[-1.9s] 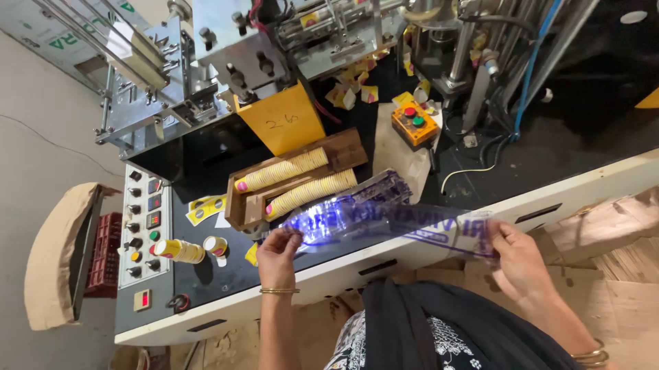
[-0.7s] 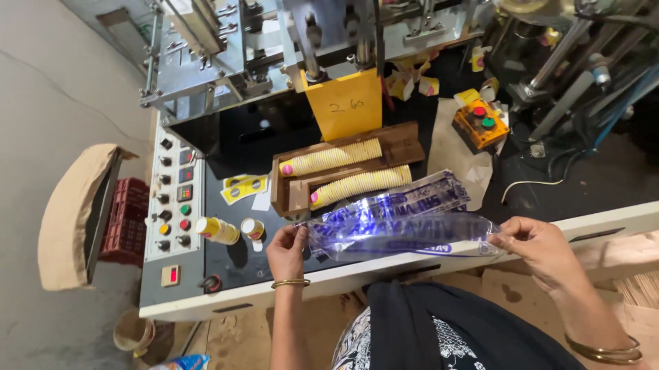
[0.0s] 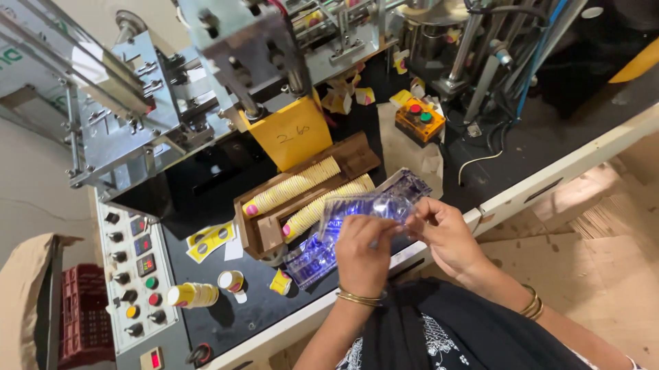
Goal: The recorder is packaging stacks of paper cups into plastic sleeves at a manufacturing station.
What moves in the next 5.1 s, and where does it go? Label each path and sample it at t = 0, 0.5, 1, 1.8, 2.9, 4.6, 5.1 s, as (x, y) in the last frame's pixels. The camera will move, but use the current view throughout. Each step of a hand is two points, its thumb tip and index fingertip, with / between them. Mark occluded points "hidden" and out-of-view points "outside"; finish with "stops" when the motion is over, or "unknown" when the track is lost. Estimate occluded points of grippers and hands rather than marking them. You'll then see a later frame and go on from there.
clear plastic sleeve with blue print: (369, 211) (361, 220) (381, 219) (426, 222) (410, 214) hidden (333, 70)
left hand: (395, 227)/(390, 225) (399, 239)/(392, 210) (409, 239)/(426, 204) (441, 223)/(446, 215) (284, 221)/(277, 215) (248, 202)/(244, 191) (243, 204)/(239, 192)
right hand: (413, 219)/(417, 223) (408, 225)/(408, 217) (418, 230)/(424, 223) (456, 216)/(453, 212) (365, 167)/(364, 166) unknown

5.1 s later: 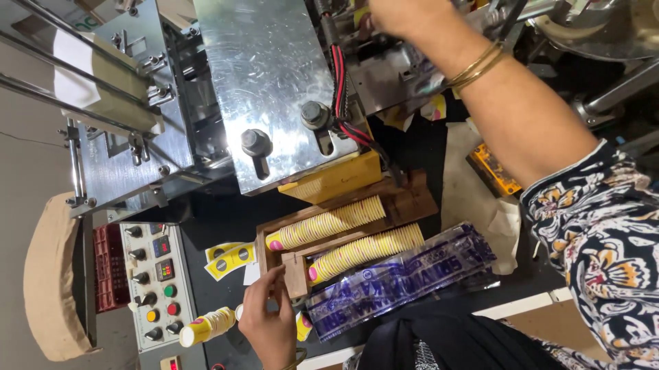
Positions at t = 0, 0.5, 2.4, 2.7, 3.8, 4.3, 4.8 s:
clear plastic sleeve with blue print: (427, 72) (434, 82) hidden (563, 144) (500, 296) (464, 274) (412, 247)
white paper cup blank: hidden (361, 38) hidden (495, 78) (272, 272) (289, 279) (274, 268)
left hand: (281, 283)/(277, 268) (280, 285)/(275, 272) (274, 304)/(271, 290) (303, 301)/(300, 287) (263, 337)/(272, 315) (270, 304)/(276, 291) (281, 236)/(277, 227)
right hand: (361, 18)/(356, 6) (372, 19)/(371, 14) unknown

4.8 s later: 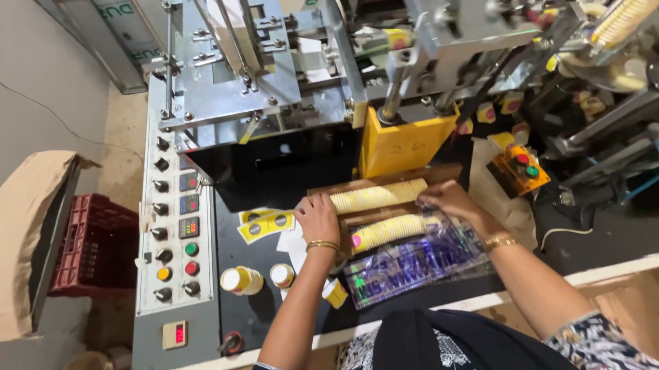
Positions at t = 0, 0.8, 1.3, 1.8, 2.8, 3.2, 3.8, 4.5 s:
clear plastic sleeve with blue print: (448, 231) (440, 264) (562, 252) outside outside outside outside outside
long stack of yellow paper cups: (373, 196) (376, 236) (446, 296) outside outside outside outside hidden
left hand: (329, 208)/(325, 199) (339, 185)/(344, 168) (446, 200)/(444, 173) outside/(641, 235) outside outside outside outside
right hand: (420, 198)/(418, 199) (446, 291)/(444, 294) (605, 199)/(631, 205) outside outside outside outside outside

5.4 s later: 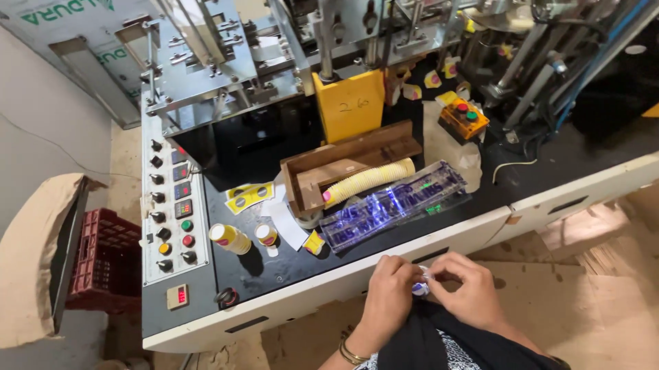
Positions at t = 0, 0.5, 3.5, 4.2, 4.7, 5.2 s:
long stack of yellow paper cups: hidden hidden outside (364, 129) stops
left hand: (417, 275)/(420, 270) (414, 265)/(415, 264) (481, 53)/(488, 3) (342, 172)/(334, 154) (340, 170)/(333, 156) (366, 164)/(361, 149)
right hand: (430, 277)/(432, 272) (423, 278)/(427, 274) outside (358, 168)/(357, 152) (362, 171)/(358, 152) (373, 172)/(368, 153)

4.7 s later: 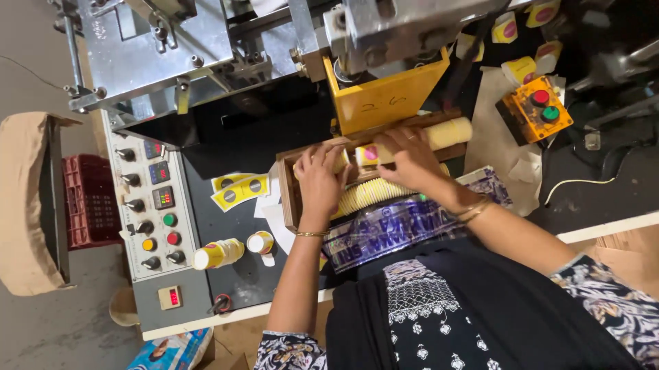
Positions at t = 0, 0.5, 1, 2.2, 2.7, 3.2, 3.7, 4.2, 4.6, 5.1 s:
long stack of yellow paper cups: (391, 149) (398, 144) (411, 139) (364, 177) (356, 167) (353, 162) (354, 162) (376, 159) (373, 154) (360, 152)
left hand: (349, 167)/(340, 146) (386, 156)/(383, 133) (392, 155)/(387, 134) (200, 276)/(185, 264) (204, 249)/(199, 243) (230, 253)/(198, 237) (303, 225)/(297, 212) (352, 211)/(348, 199) (366, 214)/(365, 200) (410, 154)/(408, 128)
right hand: (379, 168)/(378, 139) (394, 163)/(392, 134) (403, 154)/(397, 128) (442, 154)/(443, 136) (434, 145)/(436, 120) (443, 134)/(445, 127) (422, 137)/(426, 131) (445, 141)/(448, 128) (426, 142)/(427, 134) (411, 147)/(413, 141)

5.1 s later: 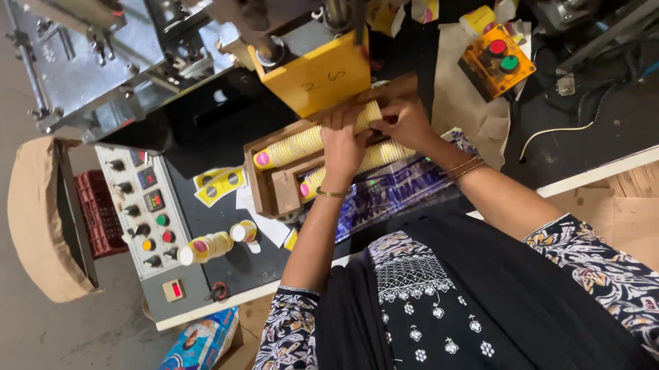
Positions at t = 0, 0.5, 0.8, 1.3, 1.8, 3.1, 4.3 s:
small bunch of nested yellow cups: hidden (397, 108) (400, 127) (410, 151) (442, 132) (445, 107) hidden
yellow paper cup: hidden hidden hidden hidden (370, 182) (364, 197) (364, 197)
left hand: (368, 132)/(358, 106) (383, 124)/(369, 90) (402, 140)/(395, 112) (418, 165)/(401, 138) (381, 208)/(376, 175) (233, 274)/(216, 272) (362, 129)/(352, 103)
right hand: (372, 124)/(375, 117) (408, 114)/(409, 109) (410, 136)/(410, 128) (424, 161)/(418, 155) (475, 129)/(454, 129) (455, 109)/(451, 111) (370, 112)/(370, 111)

